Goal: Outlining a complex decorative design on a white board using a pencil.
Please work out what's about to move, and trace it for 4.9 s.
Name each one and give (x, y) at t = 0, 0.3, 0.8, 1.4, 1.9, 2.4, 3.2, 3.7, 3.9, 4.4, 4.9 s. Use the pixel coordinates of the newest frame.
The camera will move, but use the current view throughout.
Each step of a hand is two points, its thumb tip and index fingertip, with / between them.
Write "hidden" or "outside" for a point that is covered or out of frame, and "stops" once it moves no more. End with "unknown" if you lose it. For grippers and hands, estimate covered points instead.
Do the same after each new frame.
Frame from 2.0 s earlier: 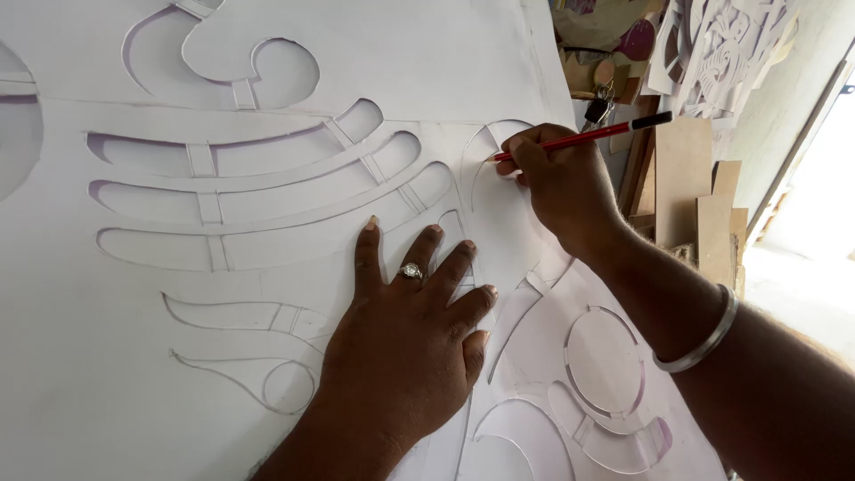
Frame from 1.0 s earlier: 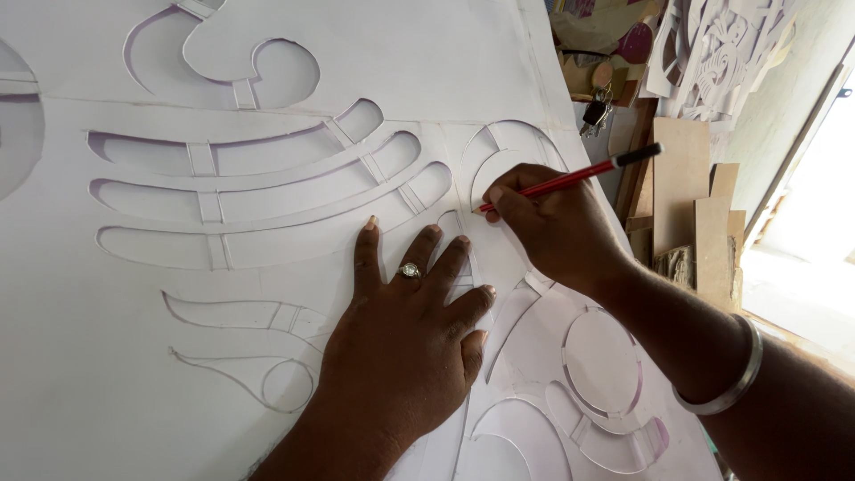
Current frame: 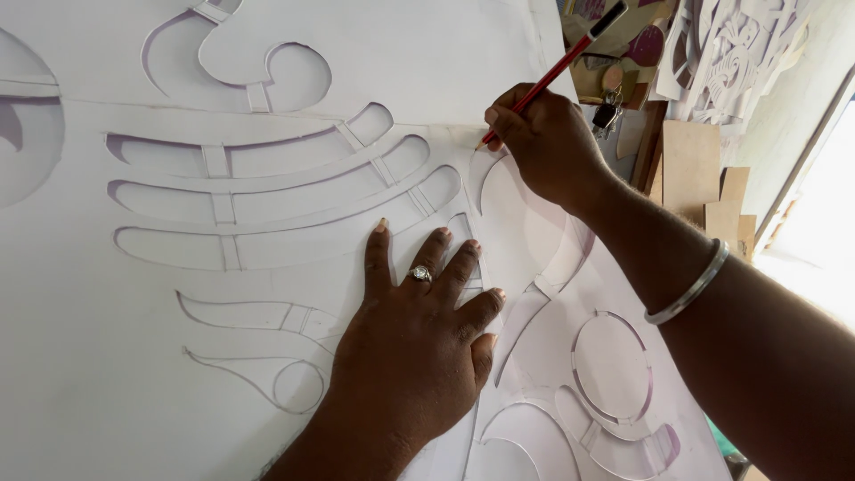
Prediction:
red pencil with black end: (550, 76) (560, 73) (544, 80) (535, 77) (540, 68) (550, 63) (576, 80) (585, 90) (584, 95) (579, 122) (567, 154)
right hand: (491, 112)/(494, 128) (497, 108)/(493, 125) (486, 120)/(483, 138) (479, 126)/(478, 141) (496, 96)/(495, 112) (503, 90)/(500, 106) (521, 108)/(516, 126) (526, 118)/(522, 136) (527, 118)/(523, 136) (511, 144)/(509, 161) (498, 183)/(494, 195)

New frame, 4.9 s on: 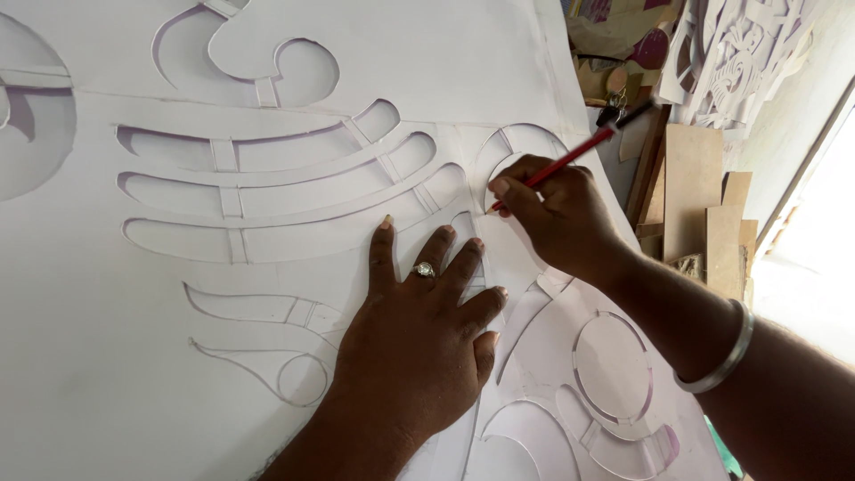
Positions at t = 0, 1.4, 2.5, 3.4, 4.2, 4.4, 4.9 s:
red pencil with black end: (569, 158) (548, 152) (561, 143) (549, 107) (493, 87) (494, 83) (501, 110)
right hand: (500, 185)/(496, 196) (471, 175)/(472, 190) (488, 159)/(489, 176) (484, 134)/(482, 153) (435, 134)/(447, 155) (438, 128)/(446, 144) (429, 155)/(435, 168)

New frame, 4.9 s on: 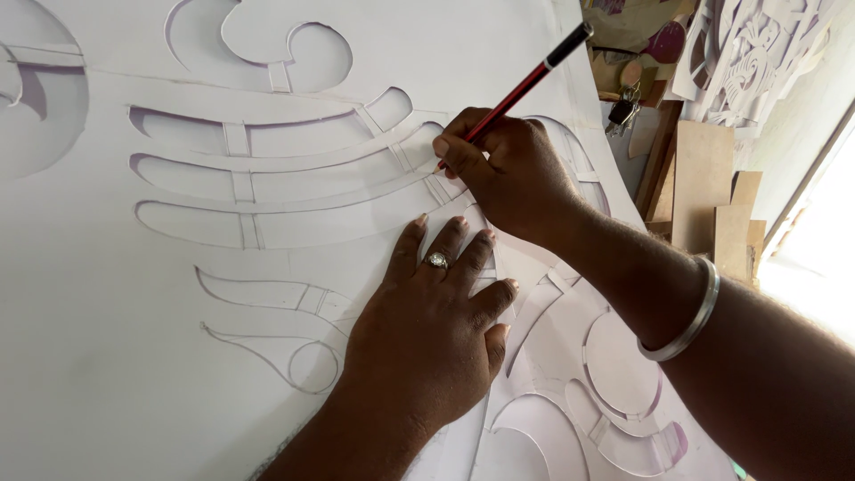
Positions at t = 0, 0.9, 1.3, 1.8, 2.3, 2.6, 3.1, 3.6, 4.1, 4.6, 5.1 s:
red pencil with black end: (513, 99) (526, 122) (533, 140) (553, 145) (567, 100) (547, 81) (509, 103) (517, 116) (524, 135) (527, 148) (447, 175)
right hand: (439, 144)/(444, 157) (459, 168)/(456, 173) (455, 169)/(454, 164) (476, 174)/(474, 180) (496, 134)/(493, 147) (478, 122)/(479, 136) (437, 146)/(444, 158) (437, 153)/(441, 163) (442, 167)/(440, 166) (453, 188)/(453, 191) (366, 229)/(367, 219)

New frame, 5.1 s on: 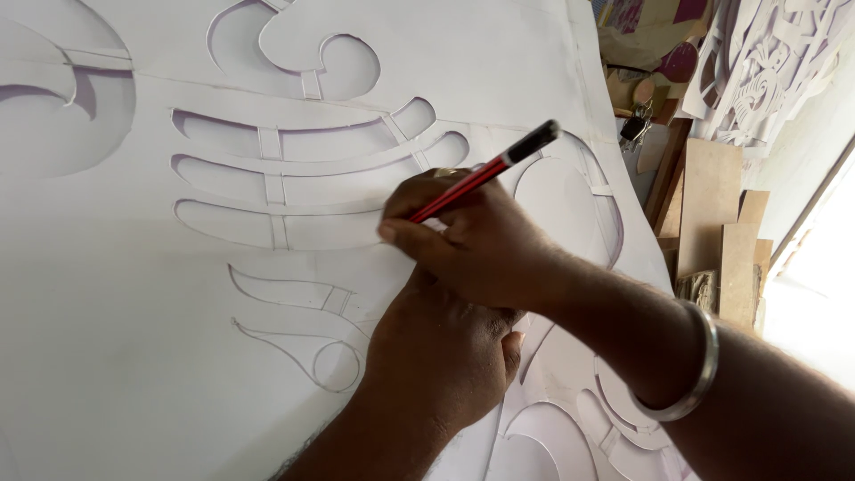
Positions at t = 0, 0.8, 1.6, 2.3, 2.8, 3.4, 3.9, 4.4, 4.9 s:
red pencil with black end: (468, 186) (396, 203) (548, 164) (451, 190) (357, 143) (358, 120) (365, 128) (403, 112) (442, 118)
left hand: (518, 339)/(508, 296) (521, 318)/(501, 243) (521, 335)/(521, 291) (520, 342)/(504, 308) (526, 336)/(518, 261) (521, 334)/(524, 267) (520, 336)/(519, 266) (519, 328)/(521, 257) (520, 331)/(511, 272)
right hand: (388, 234)/(389, 225) (310, 250)/(313, 242) (473, 205)/(473, 206) (369, 239)/(381, 238) (285, 225)/(302, 234) (281, 191)/(298, 200) (284, 195)/(295, 195) (325, 179)/(329, 183) (364, 182)/(376, 196)

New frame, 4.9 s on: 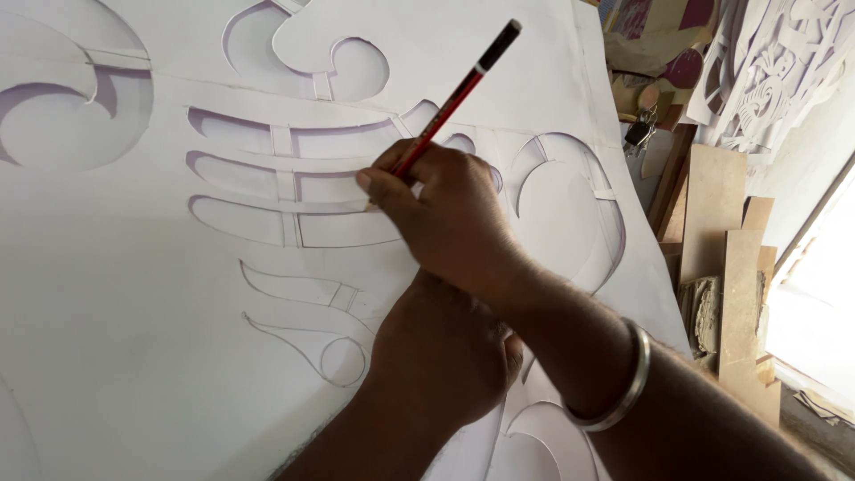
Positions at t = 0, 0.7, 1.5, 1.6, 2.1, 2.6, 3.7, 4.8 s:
red pencil with black end: (442, 116) (496, 112) (466, 112) (449, 115) (393, 108) (487, 102) (538, 133) (546, 202)
left hand: (518, 331)/(511, 272) (519, 339)/(517, 298) (520, 340)/(513, 301) (522, 340)/(518, 292) (521, 339)/(497, 311) (522, 338)/(522, 292) (518, 341)/(517, 301) (501, 305)/(459, 233)
right hand: (363, 180)/(376, 194) (422, 172)/(428, 181) (390, 182)/(399, 187) (371, 187)/(379, 191) (319, 194)/(329, 197) (417, 177)/(424, 178) (467, 193)/(473, 201) (460, 193)/(451, 186)

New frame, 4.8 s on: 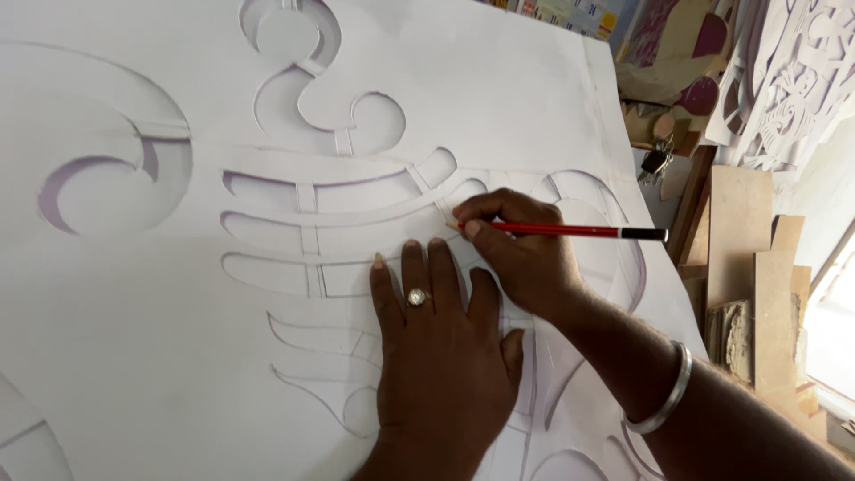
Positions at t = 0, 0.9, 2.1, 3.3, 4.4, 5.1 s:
red pencil with black end: (557, 230) (553, 224) (457, 239) (564, 209) (537, 170) (505, 170)
left hand: (517, 334)/(473, 264) (522, 350)/(485, 271) (524, 359)/(487, 261) (530, 361)/(493, 292) (528, 360)/(490, 289) (527, 357)/(490, 285)
right hand: (473, 224)/(463, 217) (472, 235)/(476, 236) (373, 269)/(381, 269) (483, 239)/(488, 243) (463, 212)/(468, 206) (432, 224)/(434, 218)

